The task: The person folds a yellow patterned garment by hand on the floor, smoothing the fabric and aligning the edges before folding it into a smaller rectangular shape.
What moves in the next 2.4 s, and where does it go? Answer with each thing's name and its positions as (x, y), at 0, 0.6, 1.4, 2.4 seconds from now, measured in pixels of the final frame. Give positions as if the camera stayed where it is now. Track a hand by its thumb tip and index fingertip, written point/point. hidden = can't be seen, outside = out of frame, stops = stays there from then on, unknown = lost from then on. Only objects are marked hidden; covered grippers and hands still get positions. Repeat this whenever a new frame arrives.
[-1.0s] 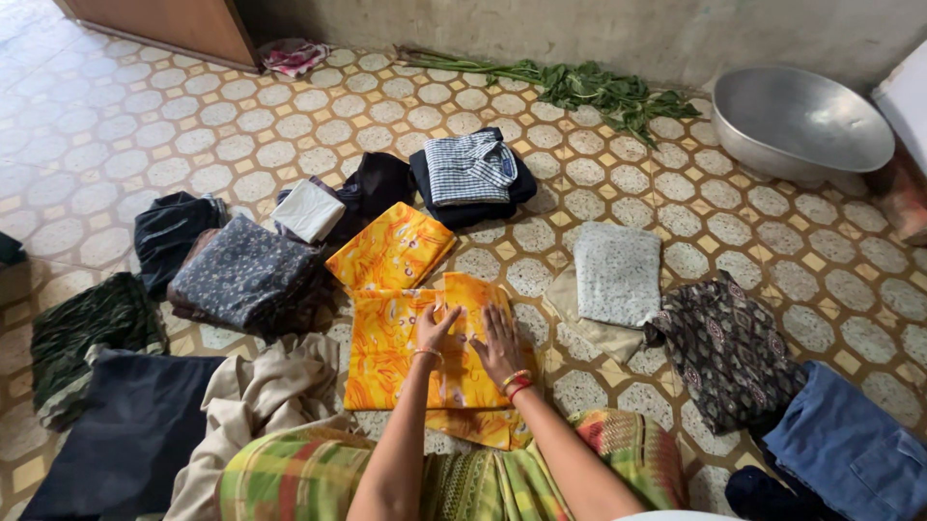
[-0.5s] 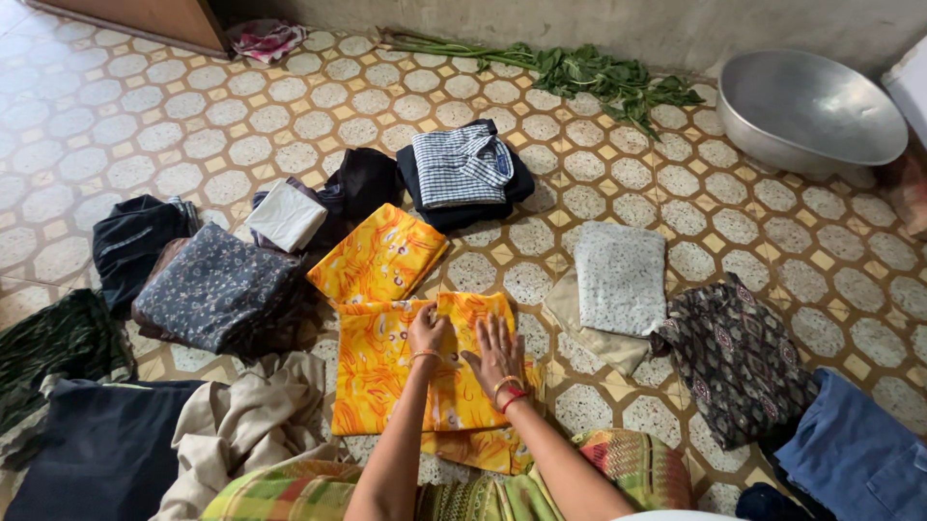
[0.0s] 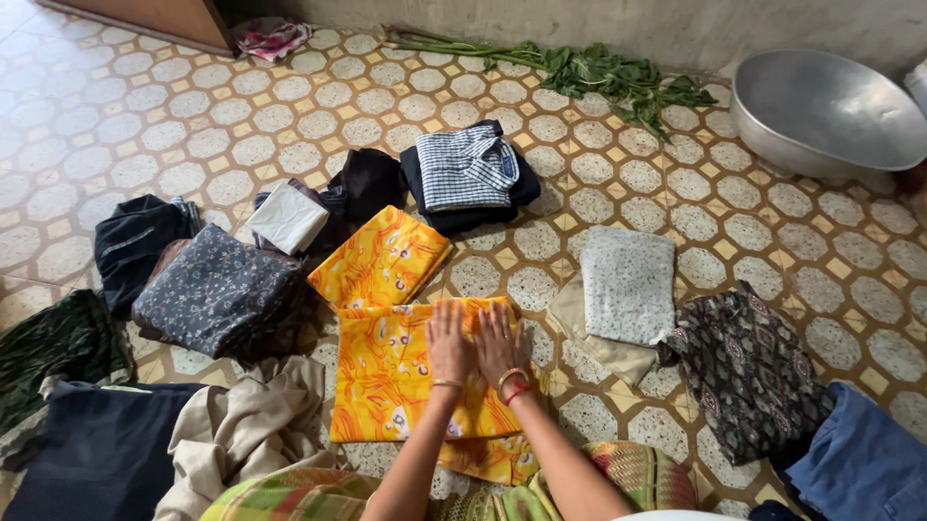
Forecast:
yellow patterned garment: (424, 370) (425, 369) (423, 368) (462, 374)
left hand: (462, 336)/(454, 302) (484, 348)/(466, 318) (480, 352)/(465, 319) (433, 353)/(415, 351)
right hand: (476, 335)/(486, 306) (493, 277)/(485, 275) (485, 354)/(506, 321) (454, 451)/(451, 425)

